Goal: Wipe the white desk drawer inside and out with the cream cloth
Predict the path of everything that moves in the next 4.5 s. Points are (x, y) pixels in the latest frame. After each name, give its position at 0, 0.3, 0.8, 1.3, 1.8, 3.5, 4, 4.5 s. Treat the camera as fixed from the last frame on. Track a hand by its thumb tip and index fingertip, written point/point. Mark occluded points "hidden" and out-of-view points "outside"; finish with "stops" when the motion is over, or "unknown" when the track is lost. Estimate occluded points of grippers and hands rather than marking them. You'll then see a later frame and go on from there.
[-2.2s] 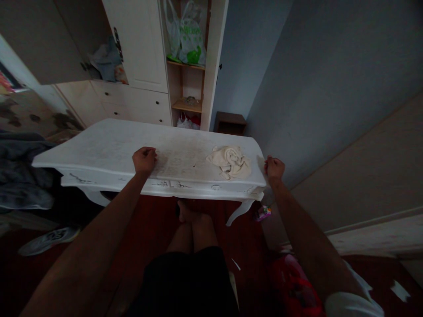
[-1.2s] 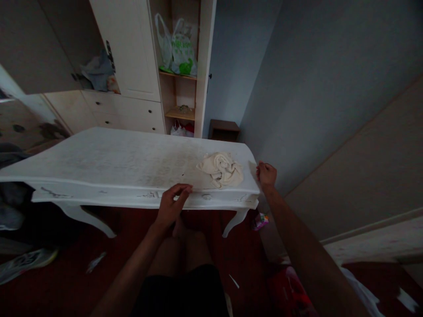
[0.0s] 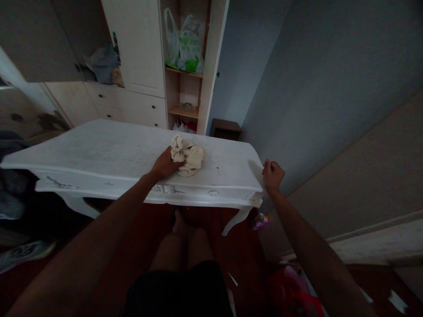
cream cloth: (188, 156) (188, 155) (187, 155) (188, 156) (186, 155) (186, 171) (193, 203) (197, 205)
white desk drawer: (213, 192) (213, 192) (213, 192) (213, 197) (211, 208) (211, 235) (213, 237) (216, 237)
left hand: (185, 161)/(179, 147) (186, 161)/(179, 151) (184, 161)/(176, 152) (184, 161)/(176, 152) (184, 160)/(176, 152) (182, 179)/(179, 165) (196, 229)/(190, 205) (203, 199)/(193, 191)
right hand: (265, 161)/(264, 170) (238, 188)/(239, 199) (216, 191)/(208, 197) (214, 195)/(211, 197) (215, 219)/(209, 225) (213, 277)/(201, 289) (213, 278)/(203, 288) (214, 278)/(204, 286)

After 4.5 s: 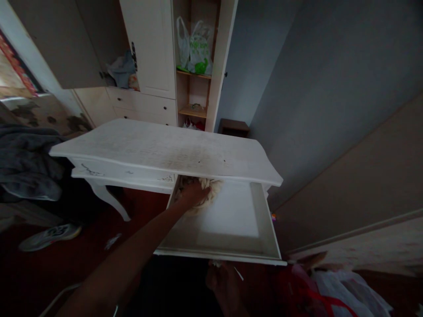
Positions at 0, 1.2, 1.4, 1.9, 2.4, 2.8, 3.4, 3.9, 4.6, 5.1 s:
cream cloth: (204, 195) (240, 197) (239, 197) (240, 218) (241, 229) (217, 225) (198, 224) (195, 206) (203, 197) (225, 194)
white desk drawer: (221, 221) (214, 223) (214, 223) (214, 220) (211, 222) (213, 219) (219, 223) (222, 226) (221, 223) (219, 224)
left hand: (210, 188)/(201, 182) (248, 199)/(250, 187) (247, 197)/(250, 189) (246, 227)/(255, 227) (258, 253)/(254, 244) (230, 246)/(230, 241) (192, 231)/(200, 217) (200, 202)/(199, 188) (202, 182)/(200, 180) (215, 176)/(208, 170)

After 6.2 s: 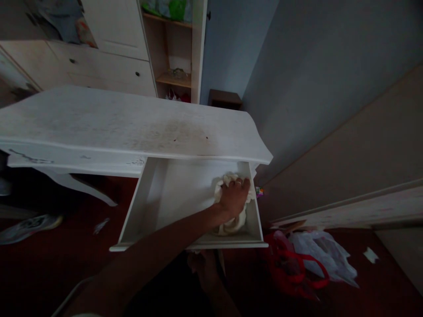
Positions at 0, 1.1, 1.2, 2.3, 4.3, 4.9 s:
cream cloth: (232, 204) (169, 209) (168, 209) (157, 204) (208, 209) (193, 203)
white desk drawer: (194, 205) (200, 205) (202, 205) (205, 213) (189, 209) (194, 209)
left hand: (238, 196)/(247, 180) (171, 218)/(184, 208) (165, 217)/(180, 205) (155, 185)/(167, 173) (228, 182)/(229, 178) unknown
right hand: (199, 244)/(192, 248) (202, 244)/(194, 249) (202, 244)/(194, 249) (203, 245)/(195, 251) (195, 243)/(182, 246) unknown

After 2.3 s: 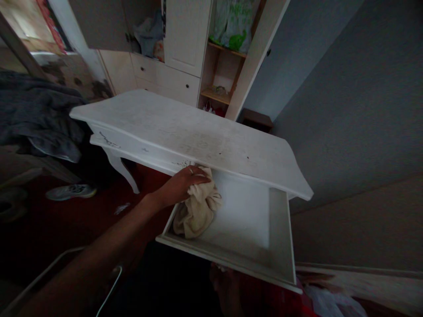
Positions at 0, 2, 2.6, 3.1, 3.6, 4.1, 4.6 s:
cream cloth: (198, 207) (235, 226) (222, 216) (211, 206) (220, 193) (217, 203) (220, 206)
white desk drawer: (231, 229) (215, 220) (221, 222) (227, 223) (229, 223) stops
left hand: (199, 189)/(212, 181) (259, 205)/(259, 201) unknown
right hand: (227, 262)/(216, 265) (219, 256)/(203, 255) unknown

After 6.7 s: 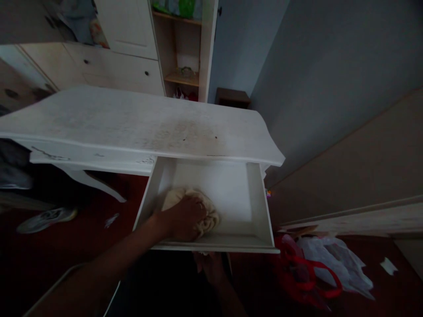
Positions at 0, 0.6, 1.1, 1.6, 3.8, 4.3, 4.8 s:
cream cloth: (207, 203) (184, 190) (185, 191) (197, 198) (184, 128) stops

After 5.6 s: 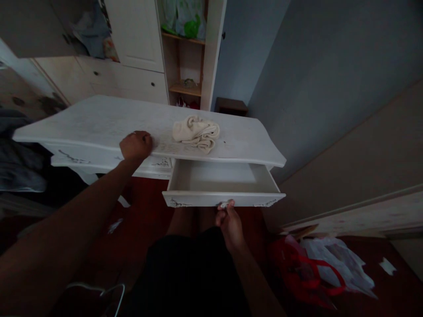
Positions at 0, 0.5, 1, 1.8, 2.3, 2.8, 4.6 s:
cream cloth: (197, 133) (197, 133) (197, 133) (191, 131) (193, 134) (186, 187) (250, 185)
white desk drawer: (223, 185) (219, 172) (218, 168) stops
right hand: (232, 201)/(220, 209) (225, 169)/(214, 177) (224, 162)/(213, 170) (188, 145)/(187, 112) (188, 140)/(191, 129) (186, 189)/(183, 174) (252, 181)/(257, 171)

